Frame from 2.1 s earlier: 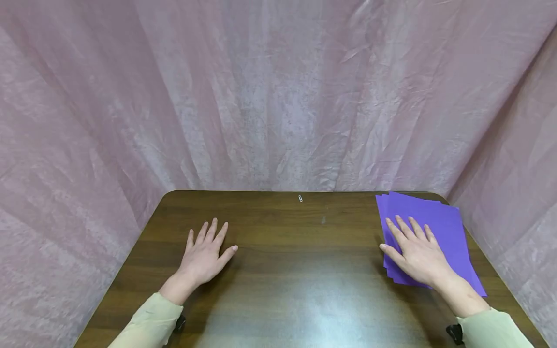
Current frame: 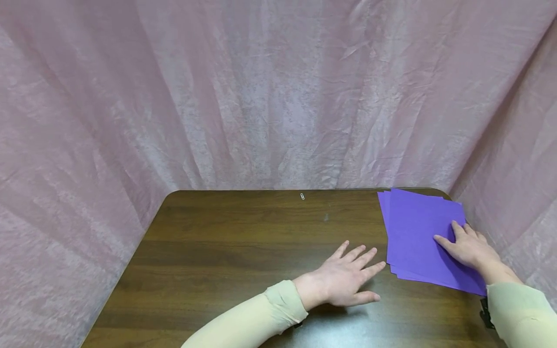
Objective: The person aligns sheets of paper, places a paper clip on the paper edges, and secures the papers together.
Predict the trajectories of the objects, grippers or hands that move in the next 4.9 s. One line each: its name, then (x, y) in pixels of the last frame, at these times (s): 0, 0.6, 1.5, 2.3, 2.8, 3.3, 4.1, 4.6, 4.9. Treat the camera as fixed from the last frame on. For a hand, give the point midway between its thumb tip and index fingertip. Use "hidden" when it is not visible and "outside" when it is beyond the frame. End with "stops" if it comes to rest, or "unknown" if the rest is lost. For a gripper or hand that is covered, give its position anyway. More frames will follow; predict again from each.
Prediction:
stack of purple paper sheets: (429, 238) (429, 239) (425, 241) (422, 245) (420, 246) (414, 246) (405, 250) (402, 252) (400, 254)
right hand: (443, 227) (436, 232) (433, 236) (439, 228) (434, 232) (427, 233) (421, 230) (418, 233) (416, 234)

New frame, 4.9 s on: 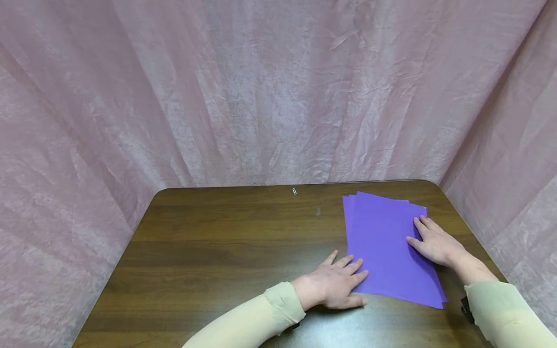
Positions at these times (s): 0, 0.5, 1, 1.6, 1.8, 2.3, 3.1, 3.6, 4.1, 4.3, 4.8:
stack of purple paper sheets: (392, 247) (387, 250) (382, 252) (374, 253) (371, 253) (364, 254) (352, 256) (344, 256) (336, 257) (331, 257) (322, 259)
right hand: (407, 227) (403, 230) (397, 231) (389, 232) unknown

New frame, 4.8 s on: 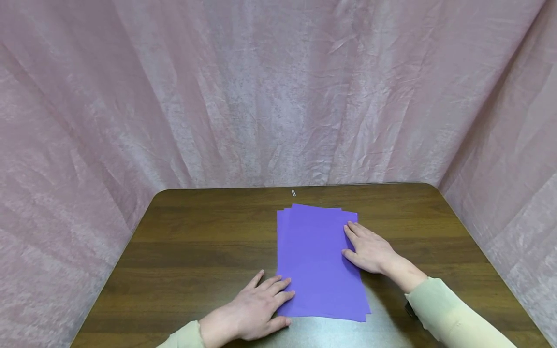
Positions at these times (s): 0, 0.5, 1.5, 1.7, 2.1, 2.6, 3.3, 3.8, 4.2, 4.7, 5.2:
stack of purple paper sheets: (320, 260) (312, 260) (300, 260) (297, 259) stops
right hand: (342, 238) (336, 238) (324, 238) (322, 238) (319, 238) unknown

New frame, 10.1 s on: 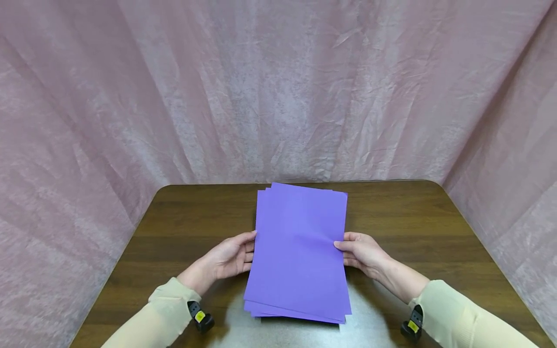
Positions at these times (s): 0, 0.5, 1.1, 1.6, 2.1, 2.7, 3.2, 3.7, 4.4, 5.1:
stack of purple paper sheets: (300, 250) (300, 246) (302, 229) (303, 219) (304, 206) stops
left hand: (258, 235) (265, 237) (266, 228) (266, 219) (265, 212) (267, 206) (268, 206) (269, 208) stops
right hand: (332, 242) (333, 237) (332, 221) (334, 215) (336, 207) (339, 203) (339, 204) (339, 205) stops

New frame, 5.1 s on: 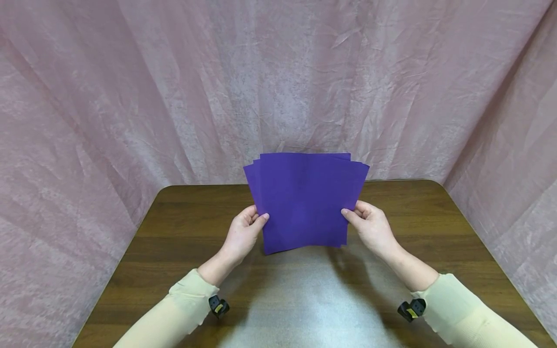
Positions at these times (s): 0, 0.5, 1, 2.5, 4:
left hand: (268, 212) (268, 212) (268, 208) (269, 212) (268, 187)
right hand: (338, 209) (339, 208) (340, 207) (339, 209) (350, 188)

